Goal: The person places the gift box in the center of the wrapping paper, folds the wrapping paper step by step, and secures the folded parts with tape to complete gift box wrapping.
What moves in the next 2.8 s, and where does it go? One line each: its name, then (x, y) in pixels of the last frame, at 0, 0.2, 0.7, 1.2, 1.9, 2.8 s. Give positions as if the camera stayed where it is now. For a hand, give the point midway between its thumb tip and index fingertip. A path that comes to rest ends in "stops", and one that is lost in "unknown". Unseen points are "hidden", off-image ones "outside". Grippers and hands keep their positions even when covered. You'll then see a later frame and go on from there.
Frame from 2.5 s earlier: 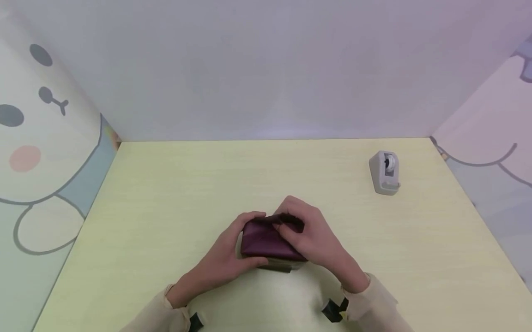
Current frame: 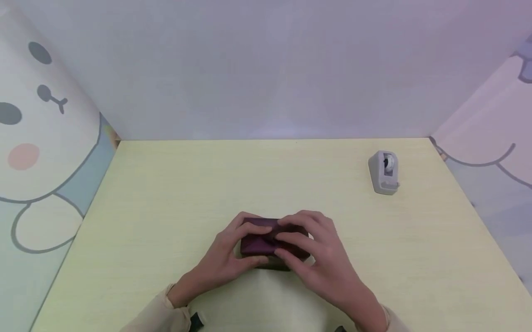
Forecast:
left hand: (270, 248) (270, 248) (271, 253) (272, 257) (272, 260) unknown
right hand: (276, 250) (274, 250) (279, 263) (273, 260) (281, 265) unknown

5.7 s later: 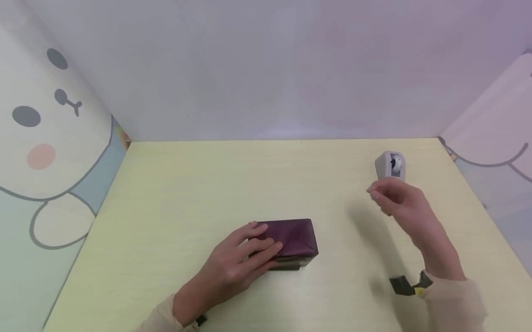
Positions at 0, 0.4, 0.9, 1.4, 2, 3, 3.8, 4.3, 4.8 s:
piece of clear tape: (368, 191) (311, 231) (278, 253) (277, 255) (273, 257) (274, 261) (273, 265) (273, 260) (276, 258)
left hand: (279, 258) (272, 261) (265, 257) (265, 262) (263, 258) (272, 261) (272, 266) (266, 266) (266, 267)
right hand: (375, 195) (315, 214) (274, 236) (277, 239) (269, 243) (266, 244) (264, 249) (271, 244) (277, 247)

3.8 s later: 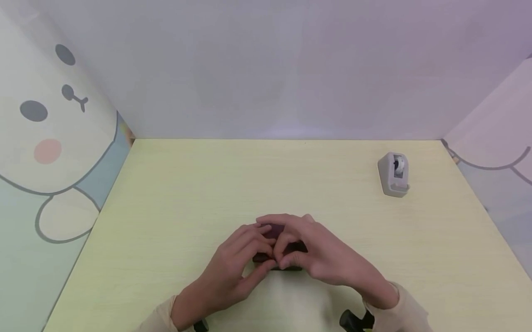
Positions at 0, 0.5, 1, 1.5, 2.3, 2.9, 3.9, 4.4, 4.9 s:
gift box wrapped in purple paper: (284, 245) (284, 244) (283, 246) (283, 246) (286, 245) (288, 243) (289, 187) (278, 182) (270, 188)
piece of clear tape: (277, 262) (277, 257) (279, 256) (280, 256) (284, 256) (284, 251) hidden hidden hidden
left hand: (276, 264) (269, 263) (270, 264) (273, 262) (271, 265) (271, 259) (275, 206) (254, 186) (245, 176)
right hand: (268, 246) (275, 242) (280, 245) (281, 245) (290, 247) (295, 246) (314, 185) (302, 197) (311, 198)

